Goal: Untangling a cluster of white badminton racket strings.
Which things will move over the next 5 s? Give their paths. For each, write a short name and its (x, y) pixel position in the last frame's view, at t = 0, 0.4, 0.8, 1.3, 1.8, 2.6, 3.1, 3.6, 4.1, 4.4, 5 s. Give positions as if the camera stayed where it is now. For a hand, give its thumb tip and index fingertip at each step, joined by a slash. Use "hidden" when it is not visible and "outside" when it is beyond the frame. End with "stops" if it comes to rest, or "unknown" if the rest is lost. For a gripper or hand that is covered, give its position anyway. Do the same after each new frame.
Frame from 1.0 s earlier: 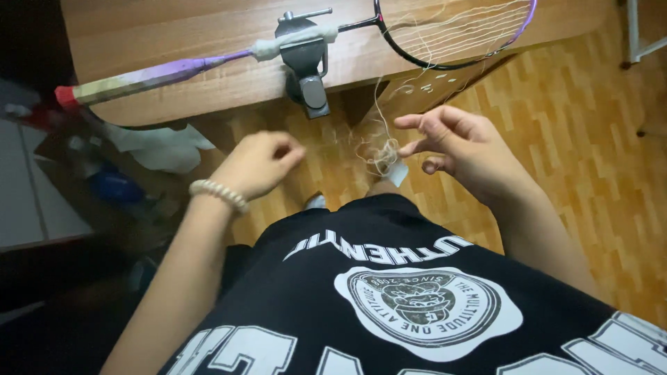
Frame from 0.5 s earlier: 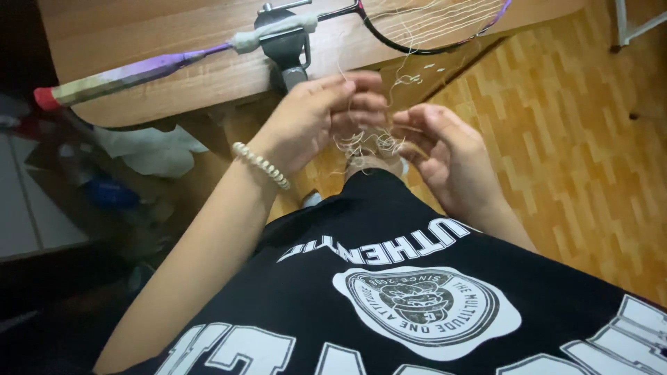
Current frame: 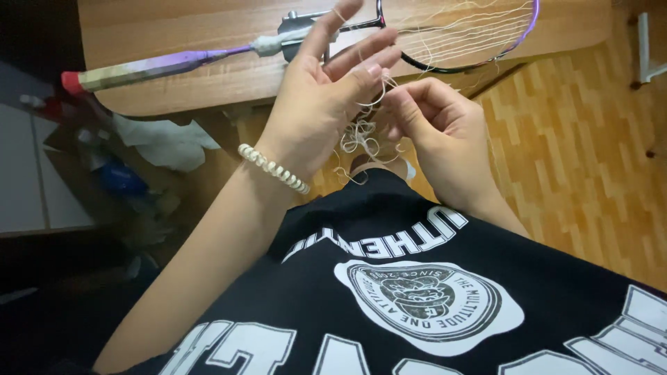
tangled white racket string: (362, 133) (384, 144) (379, 136) (381, 139) (380, 143) (381, 138) (391, 139) (389, 135) (390, 134) (390, 137) (389, 142)
left hand: (377, 72)/(366, 6) (379, 73)/(364, 8) (387, 78)/(380, 22) (387, 78)/(386, 36) (391, 78)/(388, 51) (398, 79)/(408, 65) (407, 81)/(410, 67) (396, 83)/(398, 77) (391, 79)/(394, 80) (392, 76)/(400, 77) (387, 78)/(403, 81)
right hand: (395, 100)/(386, 101) (419, 88)/(402, 89) (431, 83)/(417, 87) (410, 87)/(416, 79) (424, 82)/(419, 80) (414, 78)/(413, 74) (423, 79)/(419, 73) (417, 87)/(414, 80) (420, 89)/(421, 88) (420, 87)/(421, 87) (405, 94)/(411, 82)

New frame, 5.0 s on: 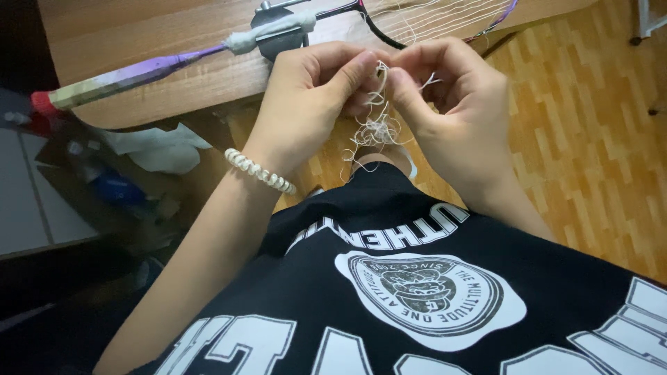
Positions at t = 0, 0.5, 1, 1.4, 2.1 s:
tangled white racket string: (376, 128) (379, 126) (386, 125) (400, 123) (383, 128)
left hand: (369, 61)/(386, 64) (387, 62)/(381, 40) (396, 67)/(394, 57) (406, 67)/(404, 61) (397, 80)/(400, 82)
right hand: (389, 77)/(394, 63) (407, 58)/(407, 53) (405, 66)/(405, 63) (417, 68)/(414, 63) (409, 89)/(405, 82)

